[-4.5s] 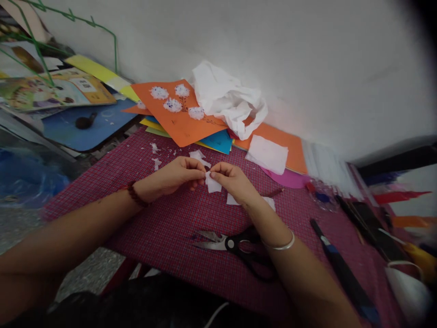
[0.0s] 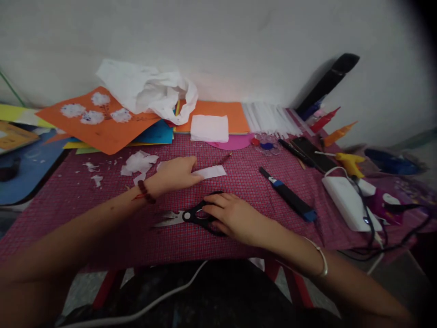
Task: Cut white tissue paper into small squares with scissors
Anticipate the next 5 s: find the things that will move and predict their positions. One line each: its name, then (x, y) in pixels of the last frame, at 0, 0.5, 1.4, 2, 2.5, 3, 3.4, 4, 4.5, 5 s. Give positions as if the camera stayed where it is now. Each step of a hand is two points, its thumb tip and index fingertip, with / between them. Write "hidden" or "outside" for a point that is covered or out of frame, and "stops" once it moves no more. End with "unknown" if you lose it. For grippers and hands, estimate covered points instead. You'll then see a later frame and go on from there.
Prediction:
black-handled scissors: (195, 216) (195, 216) (195, 216) (195, 215) (212, 217) (191, 202) (169, 186) (183, 183) (188, 191) (176, 189)
white tissue strip: (207, 173) (203, 170) (184, 182) (154, 176) (83, 147) (141, 168) (143, 171) (146, 179) (148, 172) (150, 183)
left hand: (202, 176)/(195, 172) (190, 174)/(191, 177) (176, 174)/(188, 155) (160, 171)/(157, 171) (95, 142)/(81, 149) (142, 165)/(137, 160) (143, 166)/(142, 152) (150, 169)/(152, 170) (150, 170)/(150, 175) (157, 177)/(152, 183)
right hand: (213, 223)/(201, 212) (219, 202)/(210, 197) (187, 177)/(178, 165) (217, 223)/(199, 211) (229, 225)/(216, 206) unknown

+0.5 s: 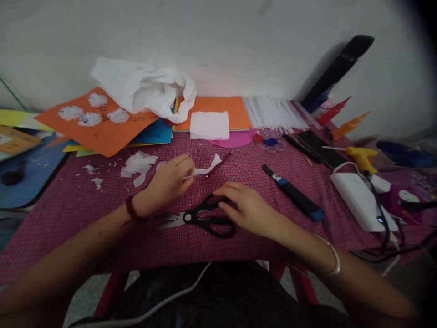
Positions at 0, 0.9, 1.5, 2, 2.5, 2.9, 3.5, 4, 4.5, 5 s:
black-handled scissors: (195, 218) (195, 218) (196, 217) (213, 218) (191, 204) (167, 189) (182, 185) (187, 193) (174, 191) (181, 191)
white tissue strip: (203, 170) (182, 184) (153, 178) (78, 151) (139, 170) (141, 173) (145, 181) (146, 174) (149, 185) (148, 185)
left hand: (189, 175)/(190, 178) (173, 177)/(186, 156) (159, 173)/(156, 173) (91, 145)/(76, 153) (139, 168)/(134, 162) (140, 169)/(139, 154) (148, 171)/(150, 172) (148, 172)/(148, 177) (155, 179)/(151, 185) (154, 176)/(155, 185)
right hand: (220, 204)/(211, 199) (185, 178)/(175, 166) (219, 225)/(200, 212) (231, 226)/(217, 207) unknown

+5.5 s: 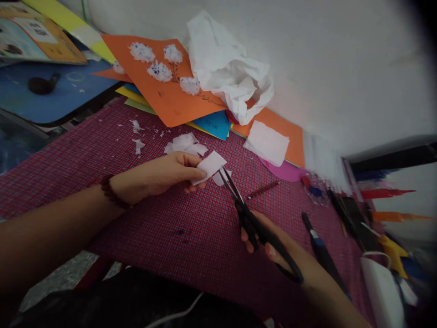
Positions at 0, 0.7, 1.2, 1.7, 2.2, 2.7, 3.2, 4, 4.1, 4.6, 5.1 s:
black-handled scissors: (249, 220) (237, 217) (237, 216) (239, 213) (247, 227) (240, 225) (241, 244) stops
white tissue strip: (208, 168) (200, 181) (200, 181) (204, 178) (209, 170) (209, 184) (208, 179) (217, 183) (217, 183) (219, 161) (200, 175)
left hand: (209, 178)/(205, 182) (209, 184)/(201, 191) (210, 185)/(203, 191) (207, 182)/(204, 182) (207, 176)/(201, 175) (208, 186)/(202, 185) (207, 177)/(205, 176) (214, 181)/(210, 178) (217, 180)/(215, 183) (191, 144)/(188, 149) (200, 156)/(199, 156)
right hand: (265, 251)/(238, 219) (234, 240)/(225, 207) (246, 237)/(235, 235) (244, 231)/(232, 220) (259, 256)/(236, 221) (238, 248)/(227, 218) (258, 268)/(248, 234) (212, 185)/(214, 188) (212, 184)/(214, 187) (222, 170)/(220, 172) (221, 194)/(218, 196)

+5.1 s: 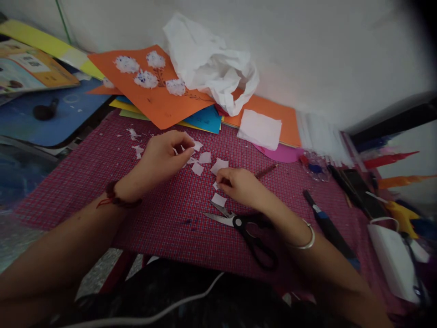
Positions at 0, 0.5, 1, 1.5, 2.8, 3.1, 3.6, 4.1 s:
small white tissue square: (216, 185) (219, 168) (217, 176) (215, 176) (214, 167) (219, 172) (219, 169) (218, 168)
left hand: (194, 151)/(194, 151) (216, 170)/(215, 180) (214, 178)/(216, 180) (215, 176)/(213, 180) (207, 162)/(207, 167) (218, 174)/(214, 179) (216, 175)/(215, 179) (217, 169)/(216, 172)
right hand: (221, 184)/(218, 186) (227, 170)/(223, 174) (222, 173)/(217, 180) (221, 176)/(214, 181) (221, 165)/(221, 168) (223, 167)/(222, 171) (220, 169)/(224, 168) (221, 172)/(219, 168)

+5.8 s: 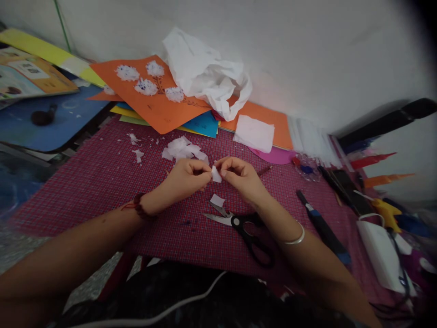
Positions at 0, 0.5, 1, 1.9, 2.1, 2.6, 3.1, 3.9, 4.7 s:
left hand: (210, 175)/(210, 184) (214, 174)/(214, 182) (211, 175)/(213, 183) (209, 174)/(208, 181) (210, 175)/(208, 182) (219, 183)/(216, 179) (218, 180)/(219, 178) (216, 174)/(214, 179) (213, 176)/(214, 183)

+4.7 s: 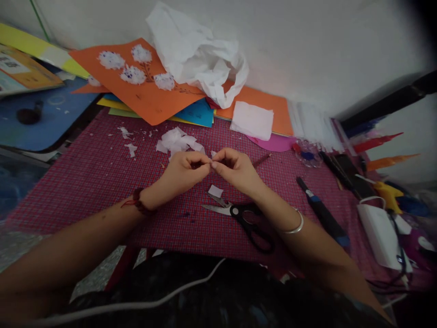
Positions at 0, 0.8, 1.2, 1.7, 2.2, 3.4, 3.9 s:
small white tissue square: hidden (216, 158) (215, 153) (206, 153) (212, 138) hidden hidden
left hand: (209, 167)/(210, 174) (178, 133)/(166, 147) (197, 147)/(186, 159) (210, 160)/(209, 165) (173, 143)/(176, 149) (206, 159)/(209, 166) (205, 163)/(204, 170)
right hand: (210, 165)/(215, 166) (211, 151)/(212, 150) (218, 153)/(220, 158) (212, 152)/(212, 158) (215, 139)/(214, 141) (214, 175)/(215, 177) (218, 190)/(215, 193)

